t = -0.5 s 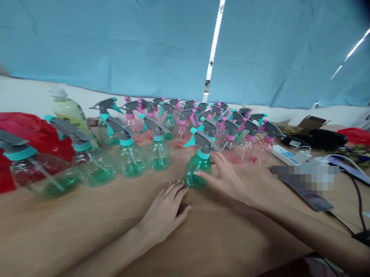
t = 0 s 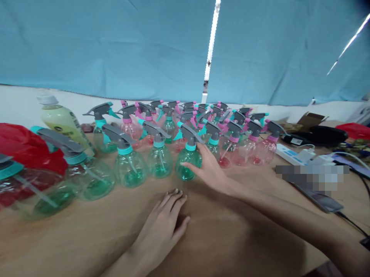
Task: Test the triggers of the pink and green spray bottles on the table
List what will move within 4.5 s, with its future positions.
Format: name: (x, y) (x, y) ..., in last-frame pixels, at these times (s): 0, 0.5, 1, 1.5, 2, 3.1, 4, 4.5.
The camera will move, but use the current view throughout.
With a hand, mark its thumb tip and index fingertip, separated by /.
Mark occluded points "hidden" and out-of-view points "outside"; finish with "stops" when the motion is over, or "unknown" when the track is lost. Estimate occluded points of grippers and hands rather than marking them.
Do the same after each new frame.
green spray bottle: (188, 158) (185, 154) stops
green spray bottle: (212, 145) (212, 145) (212, 145) (211, 150) (226, 167) (253, 182) (252, 162) (250, 164)
left hand: (186, 215)/(189, 199) (185, 215)/(188, 198) (183, 210)/(186, 196) (181, 200)/(183, 192) (207, 196)/(198, 172) (248, 203)/(233, 171) (214, 196)/(213, 178) (216, 196)/(214, 178)
right hand: (183, 163)/(192, 143) (180, 158)/(188, 136) (225, 152)/(225, 149) (207, 148)/(213, 138) (220, 167)/(225, 154) (248, 165)/(234, 152) (239, 149)/(238, 153) (243, 147)/(242, 159)

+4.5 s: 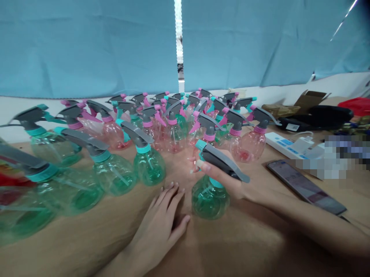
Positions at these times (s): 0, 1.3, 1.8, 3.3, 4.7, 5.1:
right hand: (200, 164)/(207, 176) (194, 170)/(190, 164) (195, 171)/(193, 164) (196, 168)/(211, 176) (197, 173)/(194, 168) (198, 173)/(193, 167)

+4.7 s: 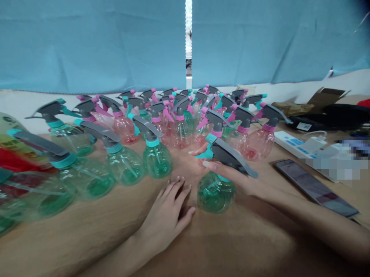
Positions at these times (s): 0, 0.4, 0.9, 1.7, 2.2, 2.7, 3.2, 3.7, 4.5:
right hand: (205, 166)/(201, 161) (206, 165)/(200, 160) (206, 164)/(199, 159) (205, 161)/(229, 170) (204, 166)/(206, 163) (204, 165)/(205, 165) (203, 163)/(204, 161) (204, 165)/(204, 163) (208, 162)/(213, 167)

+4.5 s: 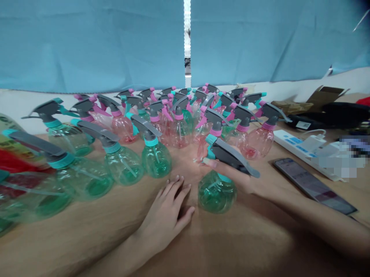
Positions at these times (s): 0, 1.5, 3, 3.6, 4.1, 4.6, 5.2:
green spray bottle: (218, 185) (218, 185) (220, 185) (222, 185) (225, 187) (212, 185) (203, 180)
right hand: (206, 162)/(212, 167) (204, 166)/(199, 159) (208, 161)/(223, 171) (206, 166)/(203, 162) (206, 165)/(202, 154) (203, 180)/(211, 175) (200, 192)/(208, 163)

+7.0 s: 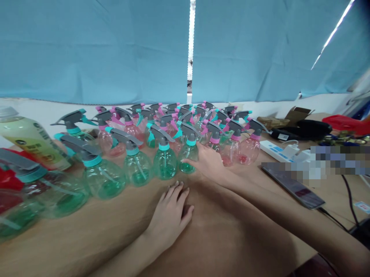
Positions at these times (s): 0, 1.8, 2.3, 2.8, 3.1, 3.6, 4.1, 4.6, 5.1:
pink spray bottle: (214, 146) (230, 186) (237, 203) (243, 199) (243, 185) (232, 175) (232, 174) (225, 171) (224, 169)
left hand: (189, 205)/(188, 191) (224, 207)/(209, 173) (242, 222)/(230, 181) (243, 222)/(233, 179) (220, 211)/(215, 182) (213, 205)/(209, 182) (213, 204)/(207, 183) (211, 204)/(205, 184) (210, 204)/(205, 185)
right hand: (183, 159)/(194, 144) (224, 184)/(230, 172) (239, 198)/(230, 171) (239, 176)/(233, 172) (231, 159)/(228, 160) (223, 152)/(215, 149) (225, 149)/(220, 156) (217, 148)/(212, 150) (215, 149)/(209, 148)

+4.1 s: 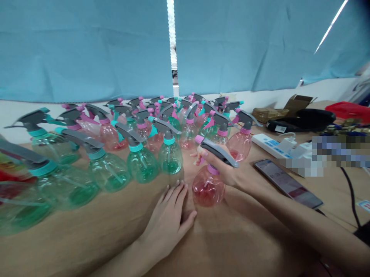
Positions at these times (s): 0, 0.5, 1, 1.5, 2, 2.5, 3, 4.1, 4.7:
pink spray bottle: (209, 182) (201, 177) (200, 175) (200, 176) (200, 176) (202, 176) (204, 177) stops
right hand: (198, 153)/(196, 159) (190, 151)/(188, 152) (188, 152)/(184, 150) (189, 155)/(184, 147) (189, 154)/(186, 151) (189, 153)/(193, 154) (191, 149)/(198, 158) (192, 154)/(193, 155) (193, 155)/(192, 154)

